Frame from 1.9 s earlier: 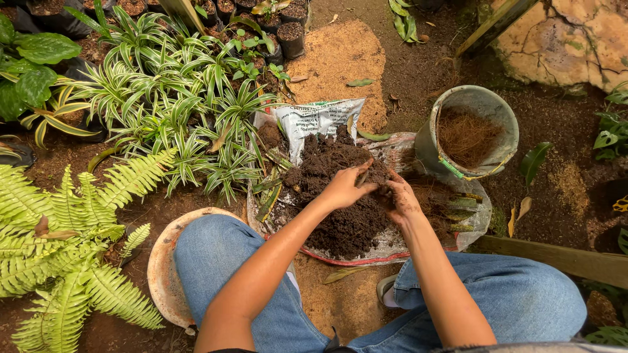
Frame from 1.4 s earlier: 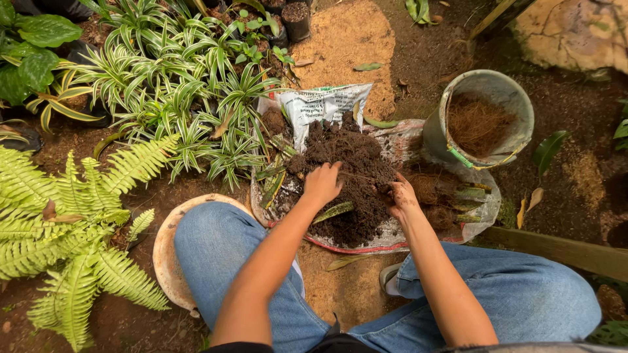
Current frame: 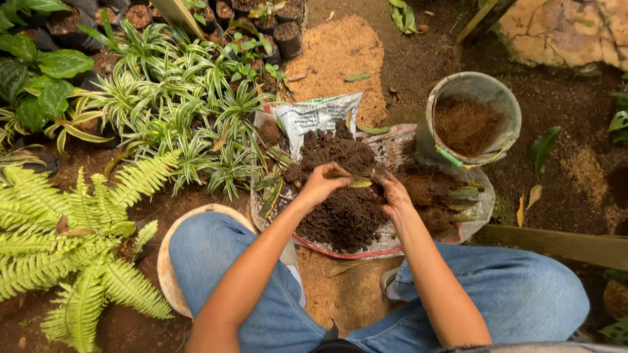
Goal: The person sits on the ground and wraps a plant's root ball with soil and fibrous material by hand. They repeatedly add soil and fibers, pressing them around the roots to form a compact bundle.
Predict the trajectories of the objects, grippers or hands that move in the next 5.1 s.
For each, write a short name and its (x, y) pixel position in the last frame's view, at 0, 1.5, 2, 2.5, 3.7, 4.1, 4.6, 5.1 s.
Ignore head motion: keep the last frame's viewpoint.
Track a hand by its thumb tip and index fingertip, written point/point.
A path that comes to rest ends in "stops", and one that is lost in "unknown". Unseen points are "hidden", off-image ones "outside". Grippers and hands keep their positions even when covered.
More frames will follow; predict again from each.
snake plant cutting with soil root ball: (365, 180) (353, 178) (353, 178) (349, 175) (349, 174) (353, 170) stops
left hand: (350, 183)/(348, 180) (351, 163)/(347, 171) (343, 166)/(352, 175) (343, 162)/(346, 176) (329, 153)/(343, 158) (344, 157)/(356, 164) (333, 146)/(355, 149) (341, 153)/(360, 160)
right hand: (380, 174)/(382, 170) (362, 189)/(360, 163) (357, 188)/(353, 173) (352, 185)/(349, 171) (352, 185)/(356, 166) (350, 181)/(361, 161) (362, 171)/(355, 173) (362, 180)/(369, 174)

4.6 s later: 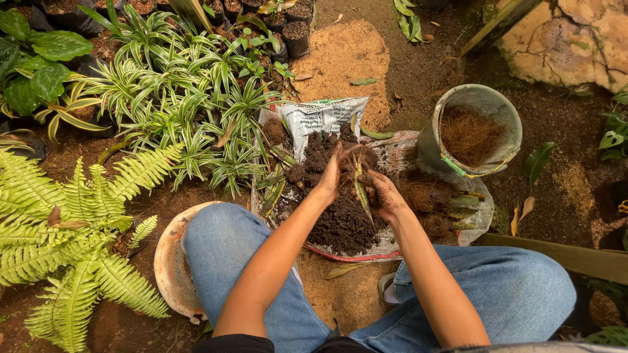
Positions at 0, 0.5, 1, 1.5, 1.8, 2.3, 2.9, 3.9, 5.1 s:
snake plant cutting with soil root ball: (359, 169) (361, 168) (354, 171) (334, 173) (332, 165) (333, 161) (355, 170) (352, 167) (347, 169)
left hand: (340, 144)/(361, 149) (346, 152)/(364, 160) (335, 154)/(351, 163) (313, 143)/(326, 157) (315, 139)/(326, 152) (315, 140)/(334, 146) (338, 158)/(349, 165) (339, 149)/(348, 163) (334, 147)/(344, 156)
right hand: (367, 171)/(359, 173) (367, 180)/(373, 174) (354, 184)/(352, 170) (360, 182)/(359, 170) (327, 210)/(322, 198) (339, 204)/(339, 194) (365, 184)/(366, 159) (356, 183)/(352, 172) (355, 183)/(356, 168)

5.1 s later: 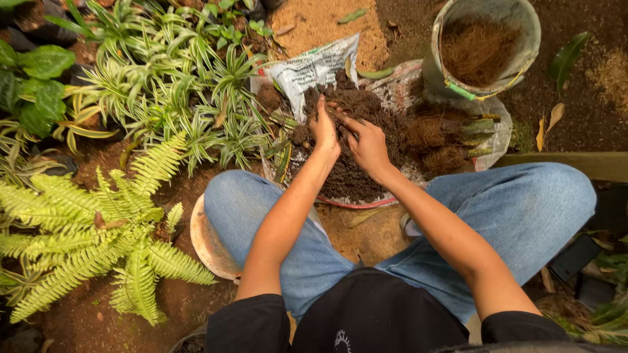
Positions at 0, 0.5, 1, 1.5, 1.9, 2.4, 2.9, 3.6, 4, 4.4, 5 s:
snake plant cutting with soil root ball: (339, 122) (331, 127) (331, 122) (337, 121) (336, 127) (346, 139) (353, 138) (350, 133) (343, 124) stops
left hand: (322, 100)/(335, 108) (310, 100)/(324, 111) (308, 92)/(321, 111) (301, 102)/(315, 103) (307, 113)/(320, 110) (324, 124)/(336, 129) (336, 119)/(341, 128) (341, 114)/(346, 122) (341, 110)/(345, 122) (321, 91)/(321, 106) (319, 95)/(320, 111)
right hand: (348, 134)/(347, 118) (353, 126)/(354, 118) (348, 136)/(344, 134) (348, 147)/(355, 144) (379, 101)/(375, 98) (359, 134)/(363, 116) (352, 143)/(344, 128) (355, 143)/(353, 129) (356, 137)/(353, 129) (375, 139)/(378, 134) (381, 117)/(381, 105)

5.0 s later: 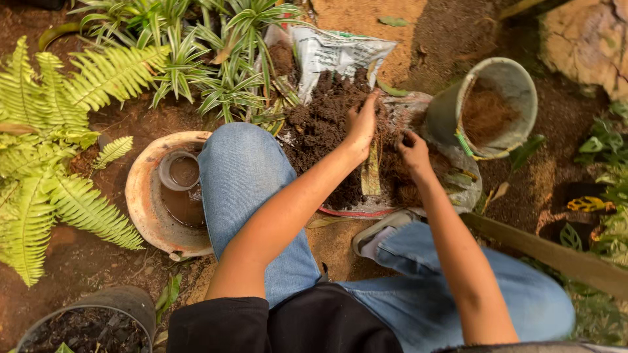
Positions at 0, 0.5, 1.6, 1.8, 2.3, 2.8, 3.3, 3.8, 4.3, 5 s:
snake plant cutting with soil root ball: (380, 127) (387, 144) (390, 133) (407, 142) (456, 129) (439, 147) (412, 143) (406, 144) (390, 135) (386, 139)
left hand: (378, 92)/(358, 107) (378, 115)/(380, 120) (378, 115)/(393, 125) (418, 127)/(400, 113) (384, 62)/(357, 71) (394, 141)/(380, 120) (424, 181)/(415, 102) (409, 164)/(414, 115) (377, 116)/(392, 118) (378, 113)/(384, 130)
right hand: (398, 140)/(402, 129) (431, 133)/(420, 127) (401, 141)/(405, 120) (417, 141)/(419, 134) (484, 137)/(468, 121) (458, 140)/(439, 131) (414, 147)/(421, 133) (413, 153)/(408, 141) (398, 151)/(405, 127) (386, 151)/(387, 137)

